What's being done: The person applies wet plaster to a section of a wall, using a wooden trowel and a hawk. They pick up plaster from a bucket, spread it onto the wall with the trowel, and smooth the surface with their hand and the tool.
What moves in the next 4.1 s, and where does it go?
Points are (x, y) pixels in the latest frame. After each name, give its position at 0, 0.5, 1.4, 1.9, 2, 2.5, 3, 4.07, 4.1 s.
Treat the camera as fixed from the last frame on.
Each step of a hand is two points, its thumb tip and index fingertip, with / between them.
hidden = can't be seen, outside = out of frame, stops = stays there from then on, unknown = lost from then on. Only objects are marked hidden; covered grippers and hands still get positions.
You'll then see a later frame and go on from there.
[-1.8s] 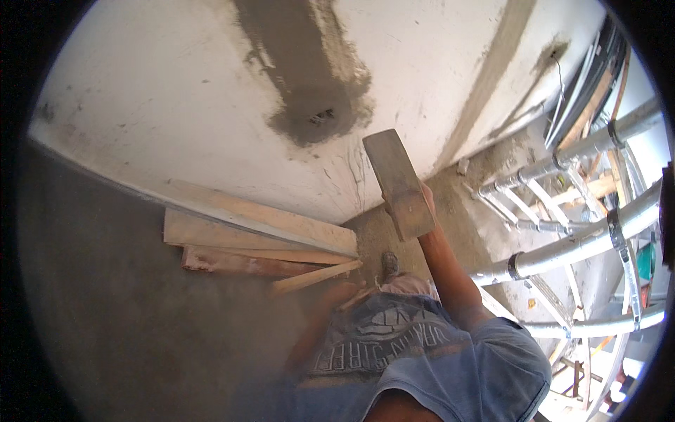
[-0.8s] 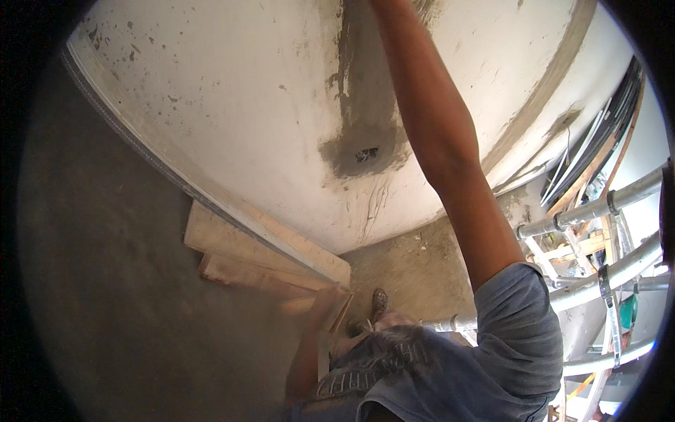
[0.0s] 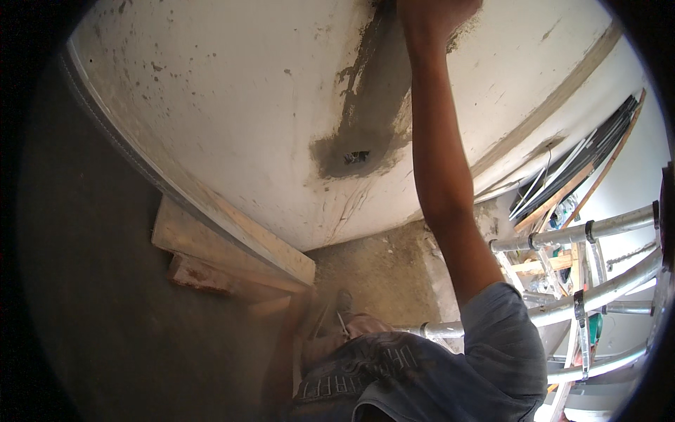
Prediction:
rectangular wooden trowel: hidden hidden (413, 15) (405, 0) outside outside (371, 107) hidden hidden
square plywood hawk: (317, 323) hidden hidden hidden hidden (316, 340) (314, 343) (310, 327) (311, 326)
left hand: (313, 286)/(313, 298) (306, 303)/(308, 314) (310, 293)/(311, 302) (302, 298)/(303, 305) (306, 295)/(308, 303) (305, 310)/(305, 314) (305, 312)/(303, 316) (299, 296)/(297, 302) (300, 294)/(298, 300)
right hand: outside outside (402, 21)/(414, 26) outside outside outside (364, 120)/(369, 116) outside outside

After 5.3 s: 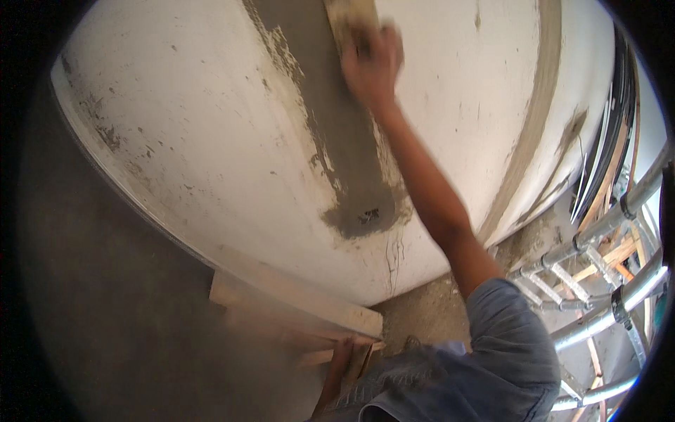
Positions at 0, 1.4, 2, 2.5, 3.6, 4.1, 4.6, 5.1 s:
rectangular wooden trowel: (353, 21) (418, 312) (429, 302) (416, 311) (438, 290) (439, 287) (436, 295) (448, 338)
square plywood hawk: (361, 361) (406, 309) (422, 302) (408, 309) (428, 283) (430, 277) (427, 287) (422, 308)
left hand: (354, 336)/(354, 344) (345, 159)/(363, 125) (331, 160)/(356, 131) (368, 102)/(386, 66) (276, 138)/(290, 99) (298, 37)/outside (343, 73)/(352, 29) (394, 102)/(405, 79)
right hand: (352, 38)/(359, 26) (427, 304)/(417, 299) (441, 300)/(432, 296) (427, 306)/(417, 300) (448, 282)/(435, 274) (449, 278)/(436, 270) (445, 286)/(434, 280) (443, 308)/(436, 301)

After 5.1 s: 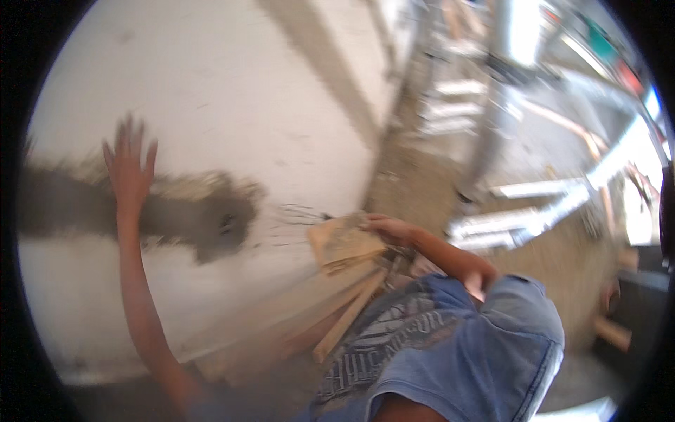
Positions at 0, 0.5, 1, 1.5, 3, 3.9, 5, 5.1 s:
rectangular wooden trowel: (391, 248) (437, 279) (500, 278) (500, 337) (489, 351) (488, 316) (212, 202) (175, 194)
square plywood hawk: (346, 243) (408, 264) (388, 232) (492, 290) (460, 269) (436, 294) (44, 307) hidden
left hand: (149, 143)/(140, 118) (381, 249)/(390, 247) (374, 238)/(376, 233) (492, 284)/(489, 282) (461, 270)/(448, 268) (443, 294)/(430, 291) (57, 300)/(53, 299) unknown
right hand: (363, 227)/(355, 225) (435, 263)/(432, 246) (508, 280)/(505, 265) (508, 338)/(504, 336) (497, 351)/(491, 353) (490, 321)/(488, 317) (220, 205)/(214, 188) (167, 196)/(164, 176)

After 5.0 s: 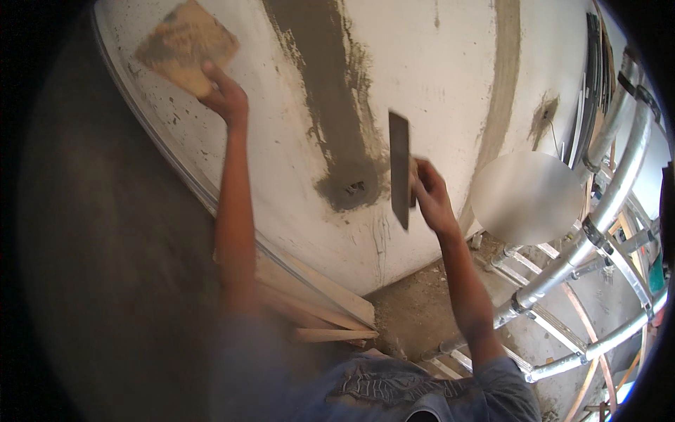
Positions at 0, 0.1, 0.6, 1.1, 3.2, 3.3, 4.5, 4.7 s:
rectangular wooden trowel: (401, 169) (383, 138) (375, 53) (367, 83) (338, 15) (337, 17) (356, 127) (351, 116)
square plywood hawk: (188, 47) (183, 17) (178, 16) (174, 21) (168, 45) (172, 47) (169, 27) (170, 21)
left hand: (211, 62)/(196, 59) (198, 32)/(181, 32) (194, 28)/(175, 27) (189, 29)/(169, 30) stops
right hand: (410, 175)/(406, 163) (382, 133)/(385, 121) (381, 69)/(390, 59) (365, 91)/(376, 78) (334, 33)/(350, 28) outside (358, 135)/(365, 127) (349, 123)/(357, 114)

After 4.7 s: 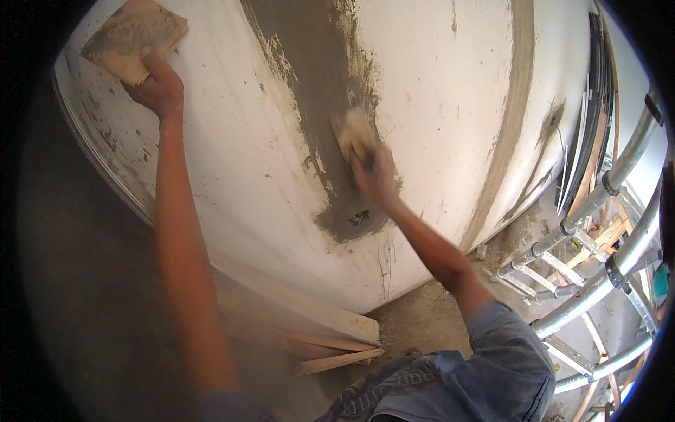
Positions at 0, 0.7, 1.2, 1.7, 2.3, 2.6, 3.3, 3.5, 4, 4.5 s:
rectangular wooden trowel: (356, 142) (346, 83) (338, 23) (338, 25) (337, 27) outside (323, 4) (332, 97) (414, 15) (438, 241)
square plywood hawk: (134, 39) (138, 43) (136, 47) (139, 36) (136, 36) (138, 39) (134, 42) (134, 42) (140, 39) (408, 223)
left hand: (154, 46)/(133, 50) (154, 47)/(130, 52) (151, 53)/(133, 53) (154, 48)/(134, 50) (152, 49)/(137, 51) (148, 50)/(132, 54) (144, 56)/(126, 62) (147, 52)/(127, 58) (148, 53)/(130, 56) (409, 247)/(405, 239)
right hand: (355, 151)/(364, 140) (344, 85)/(347, 73) outside outside (334, 40)/(338, 30) outside outside (328, 101)/(328, 92) outside (451, 241)/(433, 230)

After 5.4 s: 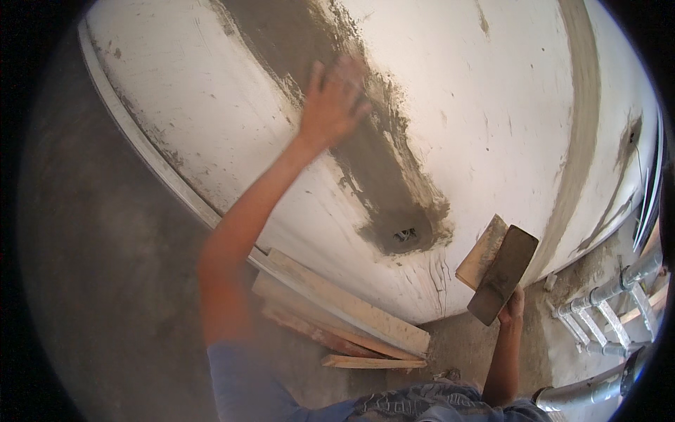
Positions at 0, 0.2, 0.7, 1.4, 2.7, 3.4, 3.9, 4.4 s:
rectangular wooden trowel: (503, 274) (502, 276) (502, 282) (484, 287) hidden hidden (470, 297) (479, 302)
square plywood hawk: (482, 253) (482, 256) (483, 261) (462, 269) hidden hidden (449, 282) (459, 286)
right hand: (512, 277)/(500, 267) (513, 277)/(500, 268) (514, 284)/(500, 275) (495, 287)/(482, 279) unknown

